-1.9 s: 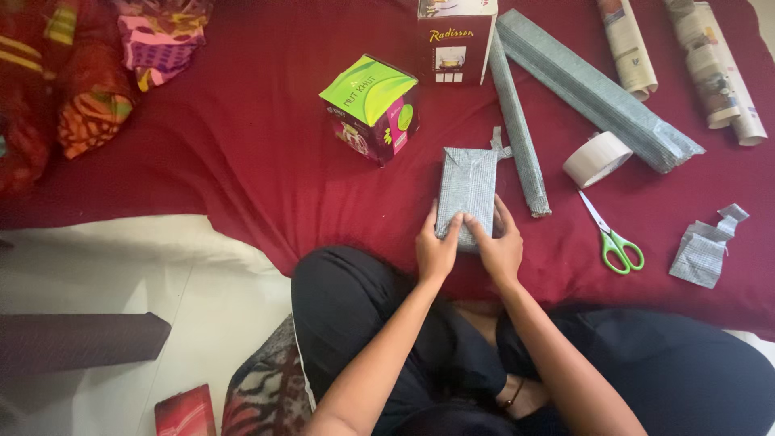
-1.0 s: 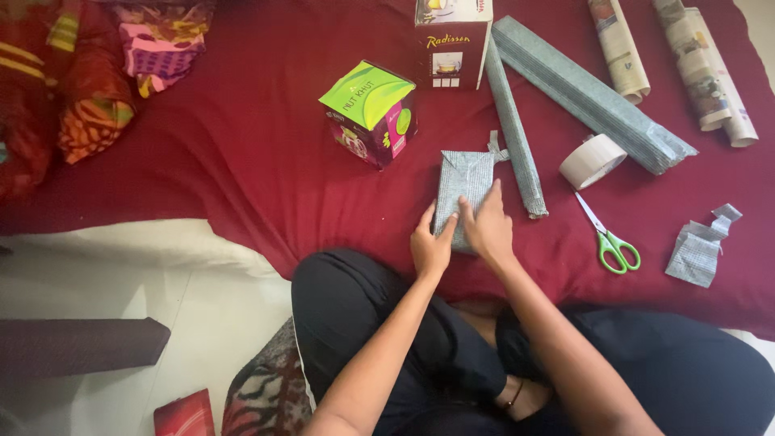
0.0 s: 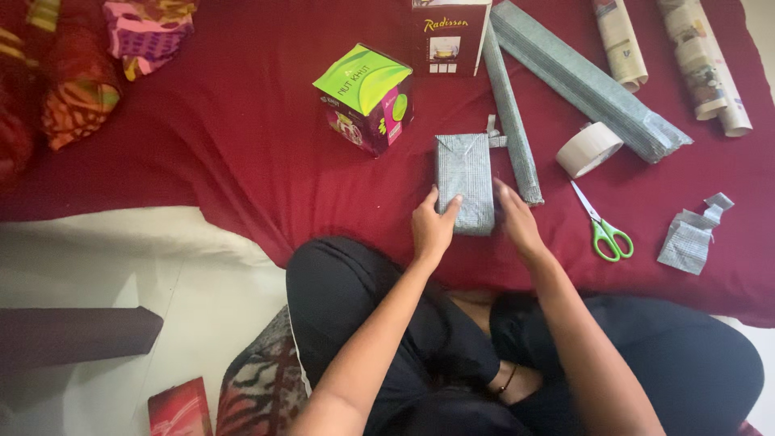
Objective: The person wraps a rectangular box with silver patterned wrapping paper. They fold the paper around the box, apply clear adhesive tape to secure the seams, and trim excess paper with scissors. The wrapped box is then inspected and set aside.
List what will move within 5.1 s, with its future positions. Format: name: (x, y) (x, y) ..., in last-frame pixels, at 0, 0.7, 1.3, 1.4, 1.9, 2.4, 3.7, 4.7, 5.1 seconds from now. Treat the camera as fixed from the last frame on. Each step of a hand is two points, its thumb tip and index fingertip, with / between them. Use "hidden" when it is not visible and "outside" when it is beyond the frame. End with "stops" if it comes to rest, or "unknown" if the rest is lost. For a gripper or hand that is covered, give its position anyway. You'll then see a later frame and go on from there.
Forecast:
box wrapped in silver patterned paper: (464, 184) (465, 184) (465, 184) (466, 185) (463, 184) (465, 185) (469, 213) stops
left hand: (459, 197)/(434, 184) (459, 199)/(435, 186) (462, 201)/(434, 190) (462, 202)/(432, 190) (460, 201)/(431, 189) (457, 202)/(433, 193) (474, 213)/(459, 156) (467, 221)/(454, 170) (469, 220)/(452, 169)
right hand: (504, 191)/(488, 184) (475, 260)/(507, 203) (473, 239)/(483, 193) (473, 239)/(483, 194) (471, 235)/(479, 196) (474, 246)/(461, 203) (493, 218)/(488, 181) (478, 229)/(472, 168) (476, 226)/(473, 169)

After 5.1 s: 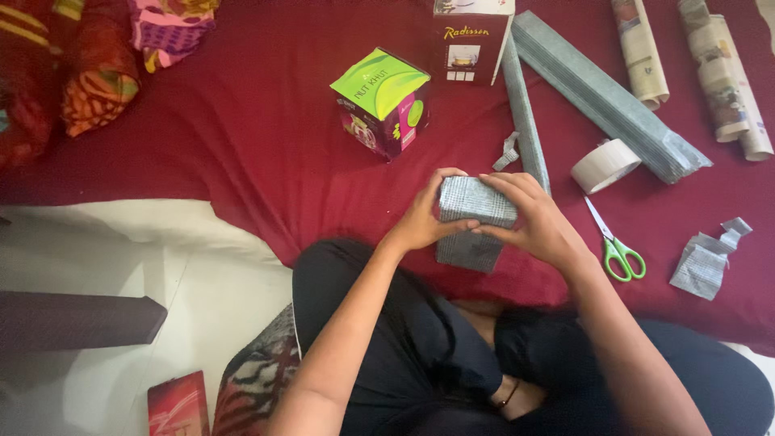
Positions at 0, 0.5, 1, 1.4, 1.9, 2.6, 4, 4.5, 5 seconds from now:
box wrapped in silver patterned paper: (475, 220) (478, 225) (479, 225) (493, 192) (482, 205) (485, 204) (483, 204) (484, 209) (474, 207)
left hand: (476, 225)/(462, 173) (479, 232)/(489, 193) (481, 236)/(484, 184) (452, 236)/(472, 199) (453, 244)/(455, 235) (471, 229)/(452, 197) (486, 185)/(474, 170) (489, 159)/(495, 154) (500, 164)/(521, 159)
right hand: (483, 231)/(483, 174) (486, 231)/(495, 183) (486, 243)/(493, 190) (490, 233)/(478, 202) (480, 276)/(461, 242) (473, 237)/(500, 207) (479, 224)/(520, 184) (491, 228)/(515, 187) (612, 173)/(644, 143)

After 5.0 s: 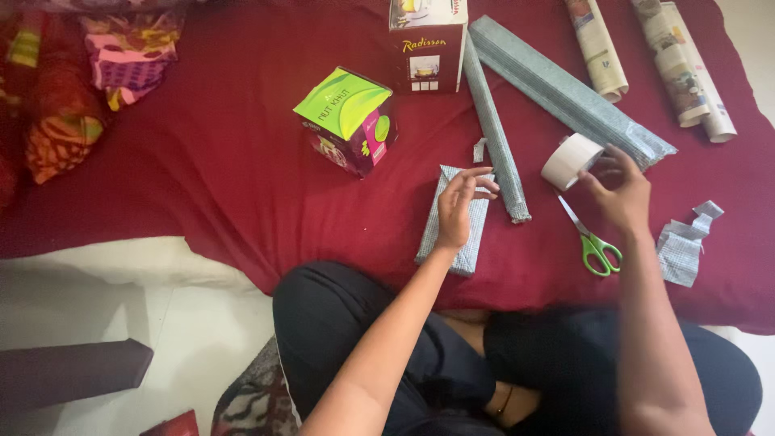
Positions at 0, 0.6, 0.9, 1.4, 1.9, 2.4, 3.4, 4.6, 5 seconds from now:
roll of clear tape: (572, 161) (533, 174) (519, 180) (516, 188) (517, 185) (520, 178) (525, 198) (516, 196) (516, 190)
left hand: (469, 179)/(490, 172) (499, 191)/(503, 167) (501, 194)/(501, 168) (499, 193)/(497, 184) (499, 194)/(495, 192) (504, 198)/(502, 196) (496, 192)/(496, 185) stops
right hand: (581, 175)/(608, 144) (564, 170)/(570, 162) (549, 167)/(551, 162) (543, 179)/(544, 171) (531, 183)/(537, 137) (545, 172)/(518, 144) (542, 188)/(529, 170) (536, 180)/(518, 163) (537, 176)/(525, 155)

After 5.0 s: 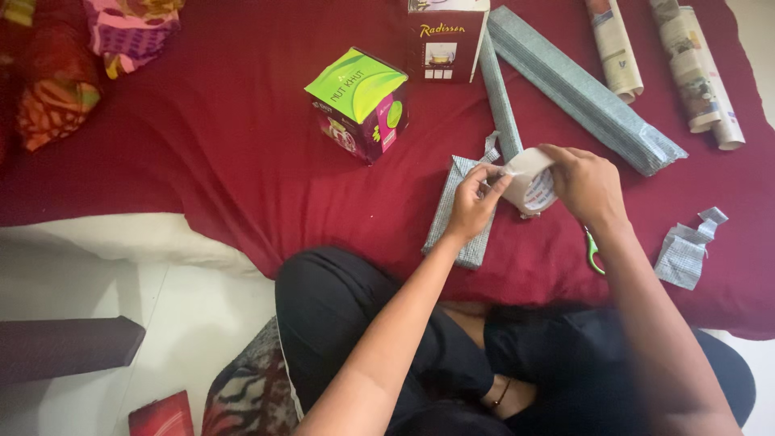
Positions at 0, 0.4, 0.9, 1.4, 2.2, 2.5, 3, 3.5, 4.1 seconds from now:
roll of clear tape: (530, 180) (527, 166) (537, 155) (540, 154) (546, 157) (548, 157) (550, 159) (555, 159) (545, 161)
left hand: (508, 178)/(509, 178) (498, 171)/(501, 173) (488, 168)/(499, 168) (507, 181)/(507, 164) (508, 183)/(501, 154) (508, 183)/(510, 169) (503, 180)/(512, 171) (504, 177)/(513, 171) (507, 182)/(513, 178)
right hand: (552, 167)/(542, 146) (550, 158)/(542, 134) (567, 147)/(559, 122) (561, 154)/(551, 126) (564, 154)/(557, 129) (570, 155)/(562, 128) (568, 153)/(568, 132) (558, 166)/(540, 143) (537, 169)/(522, 151)

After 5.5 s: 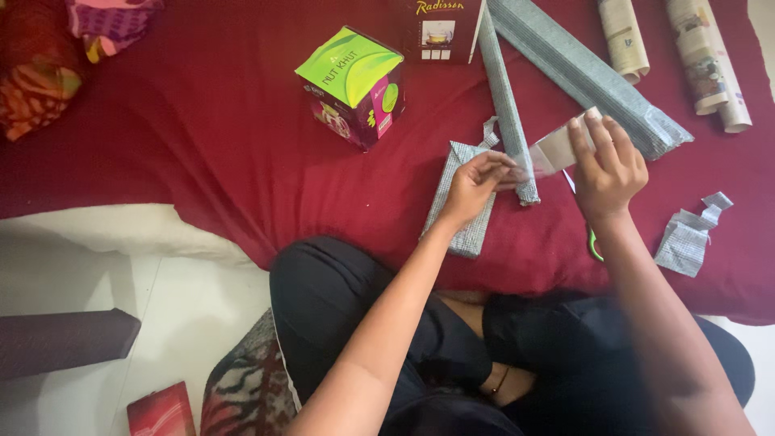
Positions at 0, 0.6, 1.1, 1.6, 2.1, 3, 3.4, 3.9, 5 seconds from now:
roll of clear tape: (567, 142) (558, 147) (559, 150) (558, 146) (561, 157) (563, 170) (565, 169) (562, 172) (559, 173)
green-handled scissors: (592, 235) (592, 235) (592, 235) (592, 235) (592, 235) (602, 223) (597, 248) (550, 250) (547, 222)
left hand: (505, 168)/(513, 162) (518, 184)/(521, 164) (516, 186)/(526, 162) stops
right hand: (584, 136)/(574, 121) (569, 134)/(566, 121) (578, 132)/(569, 122) (591, 142)/(578, 118) (592, 156)/(580, 126) (597, 235)/(613, 241) (608, 270)/(593, 276) (573, 261)/(533, 289) (570, 236)/(534, 261)

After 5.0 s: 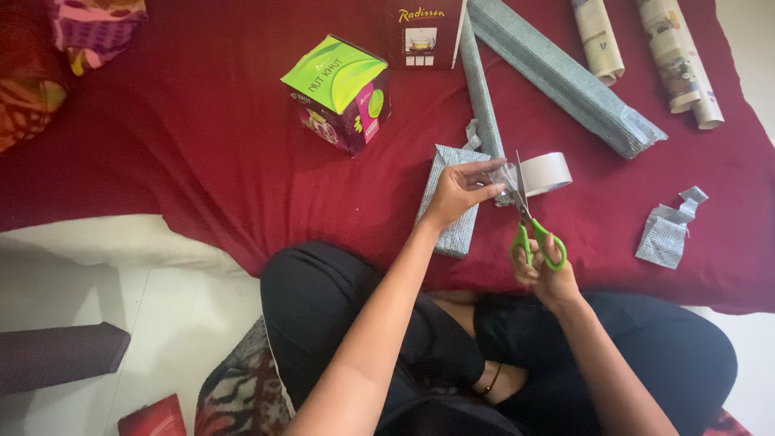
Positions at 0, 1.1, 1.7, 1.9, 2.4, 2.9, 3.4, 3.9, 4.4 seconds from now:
green-handled scissors: (529, 222) (530, 221) (504, 226) stops
cut piece of clear tape: hidden (494, 169) (489, 159) (490, 160) (496, 165) (514, 165) (479, 207) (480, 208) (464, 231)
left hand: (499, 190)/(504, 162) (495, 182)/(498, 156) (491, 174)/(491, 147) (493, 178)/(490, 148) (493, 181)/(491, 150) (457, 159)/(472, 134) (393, 148)/(425, 125) (432, 225)/(430, 210) (439, 223)/(433, 215)
right hand: (556, 233)/(522, 260) (526, 232)/(519, 250) (547, 226)/(547, 224) (532, 192)/(523, 195) (523, 177)/(501, 173) (526, 178)/(514, 175) (490, 217)/(480, 213) (493, 219)/(483, 213) (467, 227)/(470, 219)

